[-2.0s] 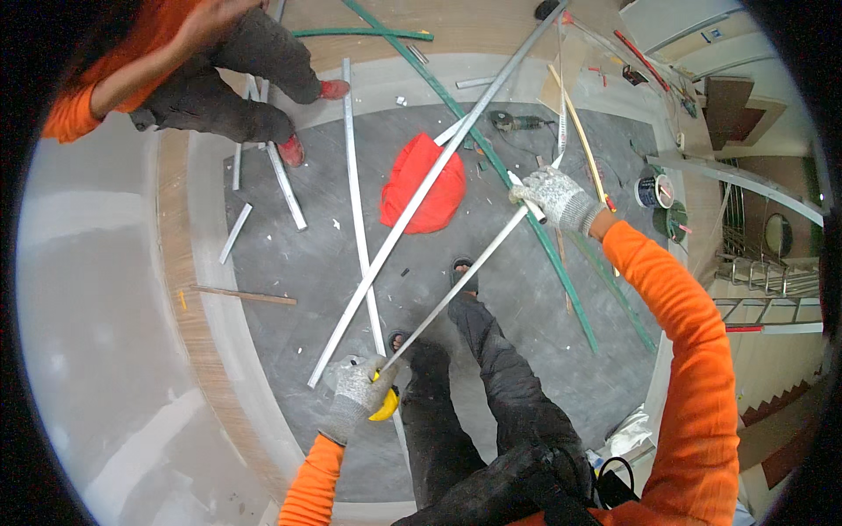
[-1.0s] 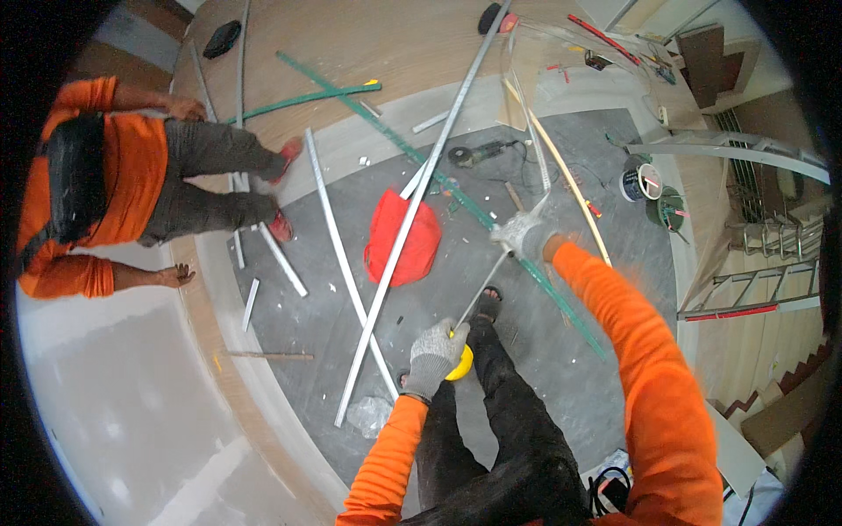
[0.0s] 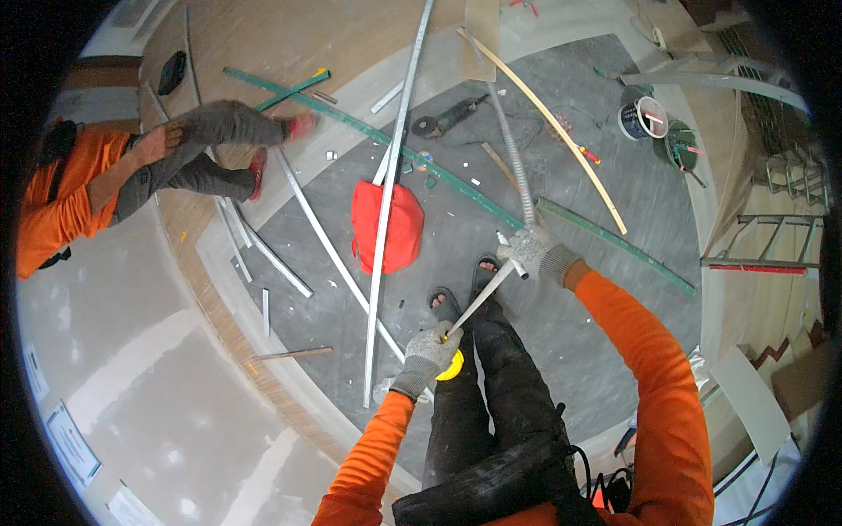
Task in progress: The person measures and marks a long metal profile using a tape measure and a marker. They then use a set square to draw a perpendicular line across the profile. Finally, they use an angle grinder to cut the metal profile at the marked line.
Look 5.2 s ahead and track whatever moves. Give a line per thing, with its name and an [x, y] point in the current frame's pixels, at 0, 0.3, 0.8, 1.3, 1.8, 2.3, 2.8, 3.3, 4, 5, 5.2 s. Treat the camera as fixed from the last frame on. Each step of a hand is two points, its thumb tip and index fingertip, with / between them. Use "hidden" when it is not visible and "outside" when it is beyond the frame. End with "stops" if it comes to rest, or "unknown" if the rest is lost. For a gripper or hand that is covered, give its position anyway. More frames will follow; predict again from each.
yellow tape measure: [449, 363] [442, 371] [401, 398] [434, 388] [523, 324] [594, 226] [630, 135] [649, 135] [661, 103] hidden hidden
white marker pen: [513, 256] [483, 260] [523, 286] [503, 334] [573, 306] [601, 234] hidden hidden [630, 74] [641, 2] [638, 0]
left hand: [460, 330]/[451, 332] [447, 336]/[439, 338] [417, 369]/[410, 366] [452, 361]/[440, 356] [525, 291]/[506, 287] [570, 198]/[559, 207] [564, 110]/[554, 115] [506, 44]/[495, 53] outside outside outside
right hand: [517, 263]/[505, 257] [493, 269]/[481, 259] [525, 294]/[518, 288] [505, 340]/[495, 330] [566, 300]/[561, 290] [588, 227]/[590, 214] [620, 135]/[629, 139] [641, 127]/[648, 137] [631, 68]/[627, 73] [637, 1]/[642, 0] outside

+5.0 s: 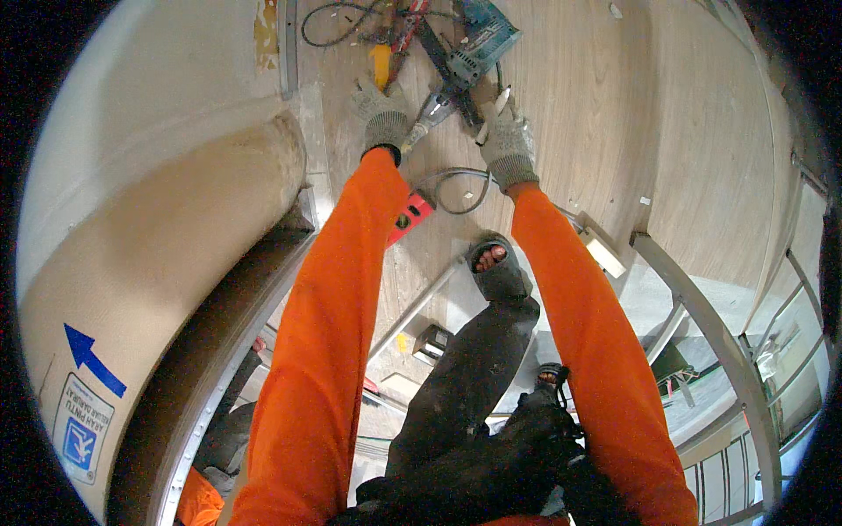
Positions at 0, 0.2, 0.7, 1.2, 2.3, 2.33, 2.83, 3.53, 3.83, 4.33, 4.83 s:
white marker pen: [493, 116] [486, 123] [507, 129] [593, 227] [577, 329] [578, 330] [533, 361] [512, 377] [527, 374] [550, 371] [601, 334]
cream power strip: [600, 251] [600, 251] [600, 251] [598, 255] [575, 367] [576, 367] [527, 395] [505, 407] [510, 409] [533, 399] [585, 355]
black drill cord with plug: hidden hidden hidden hidden hidden hidden [499, 440] [474, 445] [495, 451] [522, 439] [551, 453]
left hand: [399, 73]/[378, 61] [399, 53]/[378, 43] [419, 107]/[401, 89] [460, 217]/[446, 200] [598, 388]/[585, 382] [597, 390]/[584, 384] [552, 407]/[547, 405] [531, 420]/[528, 417] [530, 420]/[531, 415] [546, 414]/[541, 407] [531, 446]/[524, 437]
right hand: [488, 130]/[487, 104] [480, 132]/[477, 111] [481, 141]/[496, 115] [566, 235]/[589, 208] [561, 341]/[580, 315] [561, 345]/[580, 319] [511, 379]/[527, 354] [498, 385]/[509, 366] [504, 387]/[519, 371] [526, 388]/[547, 365] [583, 356]/[603, 332]

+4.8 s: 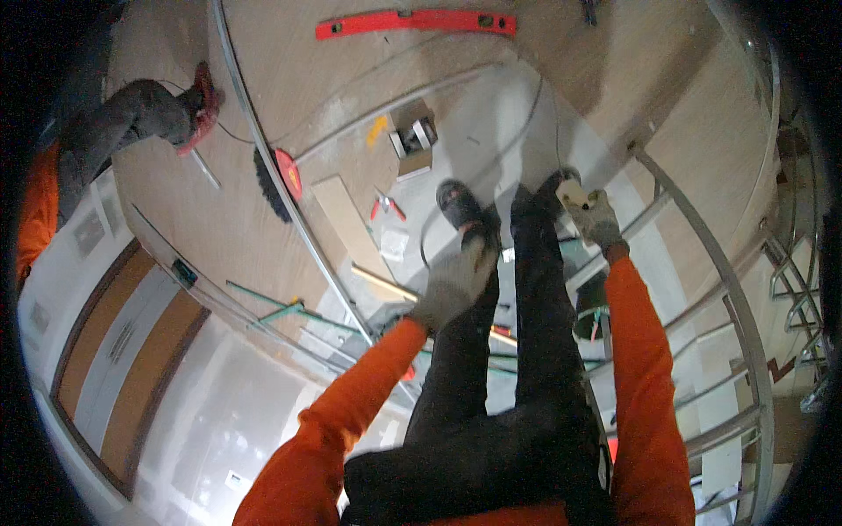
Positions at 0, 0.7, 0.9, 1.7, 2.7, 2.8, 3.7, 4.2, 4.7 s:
white marker pen: [591, 201] [617, 217] [632, 227] [379, 389] [391, 341] [390, 331] [341, 355] hidden hidden
cream power strip: [576, 204] [585, 251] [603, 191] [389, 400] [413, 343] [414, 332] [355, 344] [335, 400] [342, 427]
steel set square with red handle: hidden hidden hidden hidden [555, 409] [555, 409] [630, 312] [612, 375] [508, 464]
black drill cord with plug: [558, 237] [633, 259] [633, 259] hidden hidden hidden hidden hidden hidden
left hand: [505, 255]/[494, 249] [567, 251]/[563, 221] [444, 280]/[439, 268] [397, 403]/[408, 384] [492, 377]/[498, 362] [520, 369]/[526, 357] [649, 317]/[651, 306] [645, 388]/[649, 398] [521, 470]/[525, 466]
right hand: [569, 209]/[588, 206] [575, 238]/[592, 231] [581, 229]/[613, 209] [391, 421]/[384, 374] [418, 352]/[397, 327] [417, 344]/[389, 314] [356, 348]/[346, 340] [328, 400]/[336, 396] [333, 428]/[342, 423]

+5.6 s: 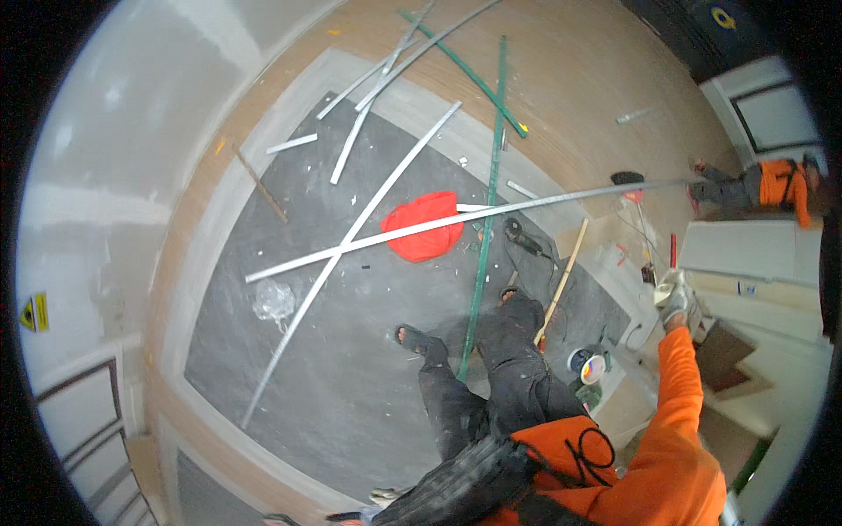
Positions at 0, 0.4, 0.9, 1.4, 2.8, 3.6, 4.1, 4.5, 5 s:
white marker pen: hidden hidden hidden hidden [406, 277] [336, 252] [340, 271] stops
cream power strip: [668, 288] [657, 364] [440, 341] [404, 302] hidden [396, 301] stops
steel set square with red handle: [369, 444] [284, 426] [326, 382] [283, 373] [346, 296] [311, 252] [317, 254] stops
long silver metal profile: [467, 217] [467, 217] [467, 217] [467, 217] [412, 230] [389, 235] [392, 242] stops
left hand: [360, 491]/[358, 494] [264, 430]/[265, 429] [290, 378]/[298, 383] [261, 362]/[266, 367] [344, 241]/[344, 252] [308, 240]/[311, 241] [317, 259]/[318, 258] stops
right hand: [682, 272]/[672, 270] [664, 353]/[658, 348] [435, 348]/[455, 330] [408, 299]/[426, 298] [396, 281]/[401, 275] [338, 256]/[339, 251] [333, 272]/[333, 266] stops

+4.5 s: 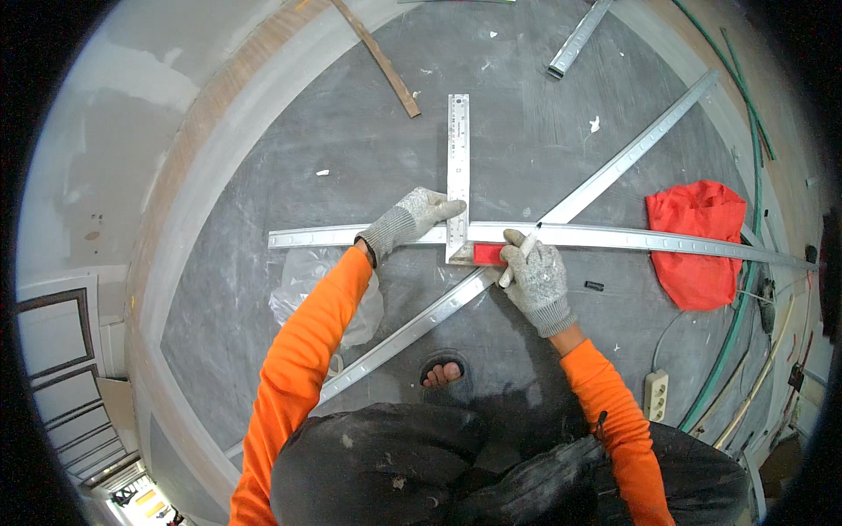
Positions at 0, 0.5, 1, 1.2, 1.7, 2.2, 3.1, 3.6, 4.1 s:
white marker pen: [520, 256] [518, 257] [516, 244] [515, 243] [519, 244] [517, 210] [497, 210] [498, 207] [502, 201]
left hand: [463, 206]/[456, 220] [468, 215]/[453, 225] [463, 220]/[459, 221] stops
right hand: [502, 271]/[506, 252] [509, 275]/[499, 256] [496, 276]/[498, 245] [496, 276]/[499, 244] [498, 276]/[500, 242] [498, 206]/[488, 215] [474, 221]/[485, 221] [473, 219]/[487, 218] [476, 208]/[488, 212]

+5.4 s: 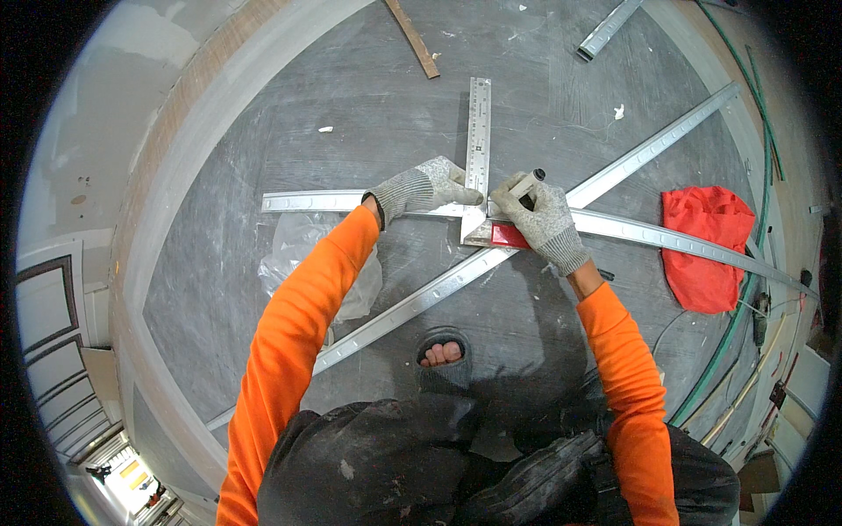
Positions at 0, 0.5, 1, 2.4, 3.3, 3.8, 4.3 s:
white marker pen: [521, 187] [523, 187] [525, 184] [540, 228] [568, 199] [556, 194] [549, 191]
steel set square with red handle: [476, 179] [479, 179] [479, 178] [480, 169] [449, 208] [438, 201] [435, 196]
left hand: [479, 199]/[470, 196] [479, 199]/[470, 197] [479, 199]/[472, 197] [476, 178]/[467, 185] [444, 210]/[410, 227] [425, 200]/[392, 222] [427, 187]/[383, 210]
right hand: [495, 195]/[505, 194] [495, 194]/[503, 195] [498, 189]/[504, 193] [519, 231]/[526, 209] [543, 204]/[548, 187] [533, 201]/[536, 185] [530, 200]/[532, 182]

